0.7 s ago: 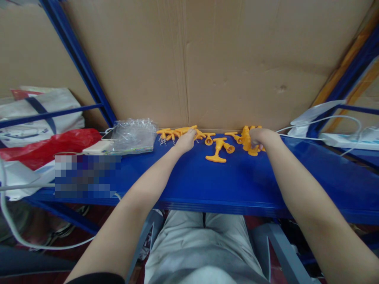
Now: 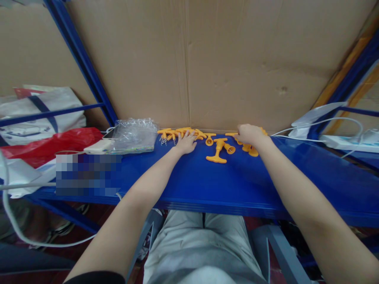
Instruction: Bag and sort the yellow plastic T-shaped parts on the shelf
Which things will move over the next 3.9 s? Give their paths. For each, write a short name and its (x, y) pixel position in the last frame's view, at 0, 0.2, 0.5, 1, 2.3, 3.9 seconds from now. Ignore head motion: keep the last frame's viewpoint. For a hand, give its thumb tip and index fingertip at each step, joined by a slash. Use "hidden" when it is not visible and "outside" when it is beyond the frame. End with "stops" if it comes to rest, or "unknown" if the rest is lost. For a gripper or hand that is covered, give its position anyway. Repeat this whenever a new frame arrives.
yellow T-handle corkscrew: (221, 140) (221, 140) (222, 141) (223, 131) (209, 134) (196, 129)
yellow plastic corkscrew sleeve: (230, 149) (230, 149) (230, 149) (232, 134) (218, 134) (273, 136)
left hand: (195, 142)/(199, 137) (196, 143)/(199, 137) (198, 143)/(201, 137) (201, 136)/(207, 130) (210, 137)/(210, 138) (195, 136)/(202, 135)
right hand: (235, 136)/(238, 133) (227, 140)/(228, 137) (227, 145)/(228, 146) (232, 136)/(231, 133) (217, 134)/(214, 132) (271, 142)/(269, 142)

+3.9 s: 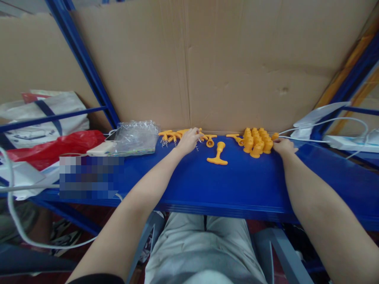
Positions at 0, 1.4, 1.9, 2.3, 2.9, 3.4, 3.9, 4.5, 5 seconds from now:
yellow T-handle corkscrew: (210, 136) (210, 136) (210, 136) (210, 137) (211, 133) (217, 127) (213, 130) (210, 135) (208, 138)
yellow plastic corkscrew sleeve: (210, 144) (210, 144) (210, 144) (211, 144) (220, 133) (227, 128) (222, 131) (218, 136) (217, 138)
left hand: (196, 138)/(203, 137) (198, 143)/(200, 136) (197, 140)/(198, 134) (200, 143)/(201, 137) (198, 138)/(197, 133) (199, 142)/(200, 138) (206, 135)/(211, 127) (210, 137)/(210, 137) (209, 139)/(208, 141)
right hand: (273, 143)/(271, 143) (269, 142)/(265, 140) (256, 110)/(250, 107) (207, 144)/(208, 142) (219, 134)/(217, 132) (230, 129)/(225, 126) (221, 132)/(213, 126) (217, 135)/(213, 134) (217, 138)/(213, 137)

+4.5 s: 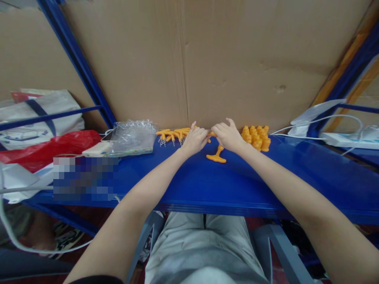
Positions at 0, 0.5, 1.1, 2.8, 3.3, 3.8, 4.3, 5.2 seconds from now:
yellow T-handle corkscrew: (208, 134) (207, 137) (200, 137) (203, 134) hidden hidden hidden hidden
yellow T-handle corkscrew: (217, 157) (217, 157) (217, 157) (217, 157) (217, 157) (217, 157) (215, 150) (210, 136)
yellow plastic corkscrew sleeve: (216, 134) (215, 137) (255, 108) (267, 142) (266, 144) hidden hidden hidden
yellow plastic corkscrew sleeve: (221, 148) (221, 148) (221, 148) (221, 148) (221, 148) (221, 148) (220, 144) (219, 136)
left hand: (208, 135)/(208, 136) (207, 138)/(207, 140) (205, 140)/(202, 142) (200, 142)/(211, 143) (204, 145)/(208, 144) (215, 151)/(216, 149) (210, 145)/(211, 144) (209, 138)/(209, 139)
right hand: (215, 133)/(211, 133) (215, 137)/(211, 136) (250, 110)/(253, 105) (265, 140)/(262, 139) (277, 130)/(272, 127) (252, 114)/(244, 111) unknown

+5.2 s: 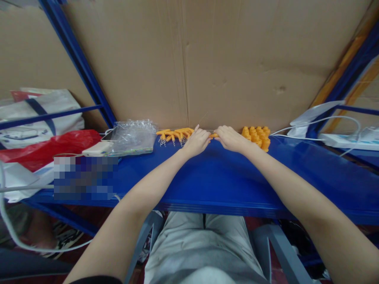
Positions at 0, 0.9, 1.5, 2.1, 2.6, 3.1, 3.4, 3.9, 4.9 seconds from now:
yellow T-handle corkscrew: (210, 136) (209, 140) (208, 137) (201, 131) (206, 137) (204, 137) hidden hidden hidden
yellow plastic corkscrew sleeve: (219, 136) (219, 139) (218, 134) (278, 112) (273, 141) (270, 139) hidden hidden hidden
yellow plastic corkscrew sleeve: (239, 141) (239, 141) (239, 141) (239, 141) (239, 141) (239, 141) (239, 141) (239, 140) (236, 131)
left hand: (209, 138)/(209, 139) (212, 141)/(209, 143) (215, 135)/(209, 143) (202, 138)/(209, 139) (202, 144)/(210, 146) (200, 146)/(208, 141) (205, 146)/(207, 138) stops
right hand: (214, 137)/(212, 135) (214, 140)/(215, 140) (218, 132)/(215, 134) (271, 111)/(276, 108) (272, 137)/(273, 136) (272, 137)/(270, 134) (277, 124)/(272, 124) (235, 132)/(235, 134) (238, 132)/(234, 130)

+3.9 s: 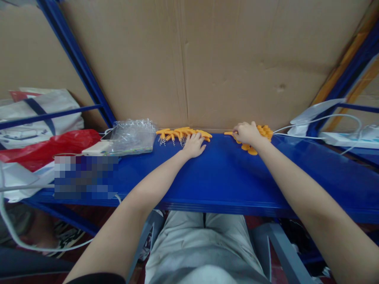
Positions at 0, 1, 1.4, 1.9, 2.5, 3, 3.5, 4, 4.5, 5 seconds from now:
yellow T-handle corkscrew: (231, 134) (226, 130) (216, 128) (209, 135) (209, 135) (207, 136) (206, 136) (203, 144) (205, 137) (206, 136)
yellow plastic corkscrew sleeve: (239, 139) (236, 130) (225, 129) (218, 135) stops
left hand: (205, 145)/(205, 141) (206, 143)/(208, 140) (207, 138)/(212, 128) (206, 137)/(209, 137) (209, 137)/(209, 138) (210, 136)/(212, 137) (212, 137)/(209, 142) (213, 136)/(211, 142) (210, 137)/(210, 140) (209, 137)/(210, 136)
right hand: (235, 131)/(235, 133) (238, 131)/(234, 129) (223, 131)/(219, 125) (216, 136)/(210, 130) (215, 136)/(213, 135) (216, 133)/(214, 133) (215, 133)/(211, 133) (217, 132)/(212, 133) (215, 136)/(211, 134) (217, 133)/(212, 135)

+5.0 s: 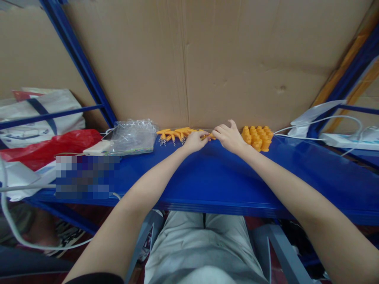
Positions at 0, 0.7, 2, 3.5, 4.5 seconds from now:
yellow plastic corkscrew sleeve: (217, 135) (230, 122) (270, 140) stops
left hand: (209, 137)/(210, 137) (209, 134)/(209, 136) (202, 144)/(207, 143) (190, 131)/(187, 122) (141, 136)/(129, 137)
right hand: (217, 134)/(212, 136) (233, 121)/(227, 120) (268, 137)/(268, 142) (277, 133)/(273, 135) (282, 130)/(278, 133)

